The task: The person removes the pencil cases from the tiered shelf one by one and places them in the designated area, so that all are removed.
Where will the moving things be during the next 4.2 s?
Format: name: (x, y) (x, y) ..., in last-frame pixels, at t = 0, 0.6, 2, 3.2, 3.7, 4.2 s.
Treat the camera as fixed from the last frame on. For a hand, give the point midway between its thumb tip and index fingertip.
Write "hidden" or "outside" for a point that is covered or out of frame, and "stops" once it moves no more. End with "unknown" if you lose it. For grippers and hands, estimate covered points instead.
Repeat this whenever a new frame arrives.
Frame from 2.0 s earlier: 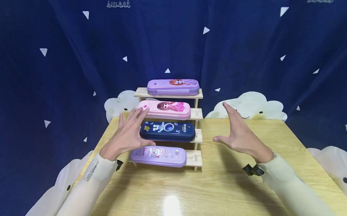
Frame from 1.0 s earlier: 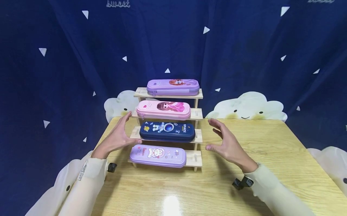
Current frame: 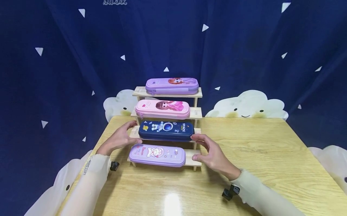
lavender bunny pencil case: (157, 155) (157, 155) (157, 155) (159, 158) (166, 138) (199, 98)
right hand: (193, 146) (184, 155) (173, 155) (175, 160) (187, 143) (218, 110)

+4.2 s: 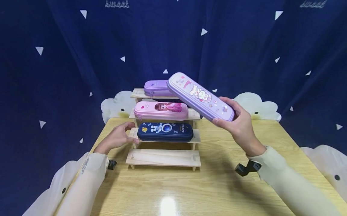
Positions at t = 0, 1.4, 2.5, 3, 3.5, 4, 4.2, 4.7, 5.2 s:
lavender bunny pencil case: (201, 98) (231, 99) (220, 121) (216, 128) (215, 132) (214, 132) (213, 133) (212, 137) (212, 137)
right hand: (218, 109) (242, 110) (230, 128) (224, 134) (222, 139) (221, 142) (222, 142) (219, 146) (219, 145)

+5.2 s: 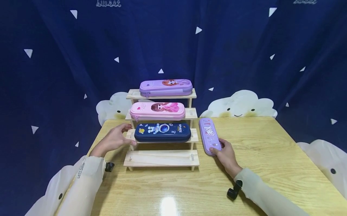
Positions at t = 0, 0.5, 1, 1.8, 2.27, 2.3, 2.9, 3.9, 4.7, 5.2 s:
right hand: (217, 144) (220, 140) (230, 122) (223, 103) (209, 108) (208, 109) (189, 125) (182, 131) (177, 133) (175, 134)

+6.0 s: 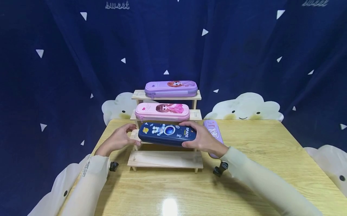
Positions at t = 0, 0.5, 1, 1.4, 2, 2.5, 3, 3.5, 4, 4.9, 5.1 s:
navy astronaut pencil case: (168, 134) (171, 124) (183, 108) (198, 95) (223, 87) (239, 88) (247, 96) (248, 107) (241, 119) (232, 129) (232, 130)
right hand: (182, 134) (186, 125) (199, 110) (214, 100) (236, 93) (250, 94) (257, 102) (259, 113) (252, 123) (242, 133) (242, 134)

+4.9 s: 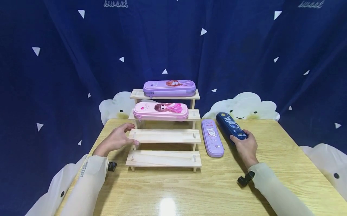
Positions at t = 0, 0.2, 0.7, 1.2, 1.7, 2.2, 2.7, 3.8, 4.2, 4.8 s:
navy astronaut pencil case: (231, 128) (231, 129) (230, 132) (228, 134) (226, 123) stops
right hand: (239, 132) (239, 134) (237, 137) (235, 140) (245, 122) (250, 94) (229, 86) (186, 101) (180, 108) (177, 110)

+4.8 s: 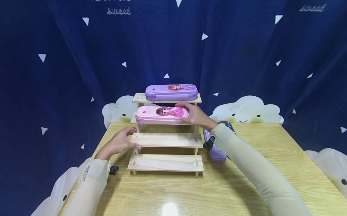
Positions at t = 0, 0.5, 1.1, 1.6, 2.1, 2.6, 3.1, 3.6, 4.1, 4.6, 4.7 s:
pink princess pencil case: (163, 115) (162, 115) (163, 115) (164, 116) (165, 117) (167, 115) (175, 107) (188, 100) (206, 91) (229, 85) (233, 84)
right hand: (178, 113) (178, 114) (178, 114) (178, 115) (180, 116) (182, 115) (191, 108) (204, 102) (224, 94) (244, 92) (248, 92)

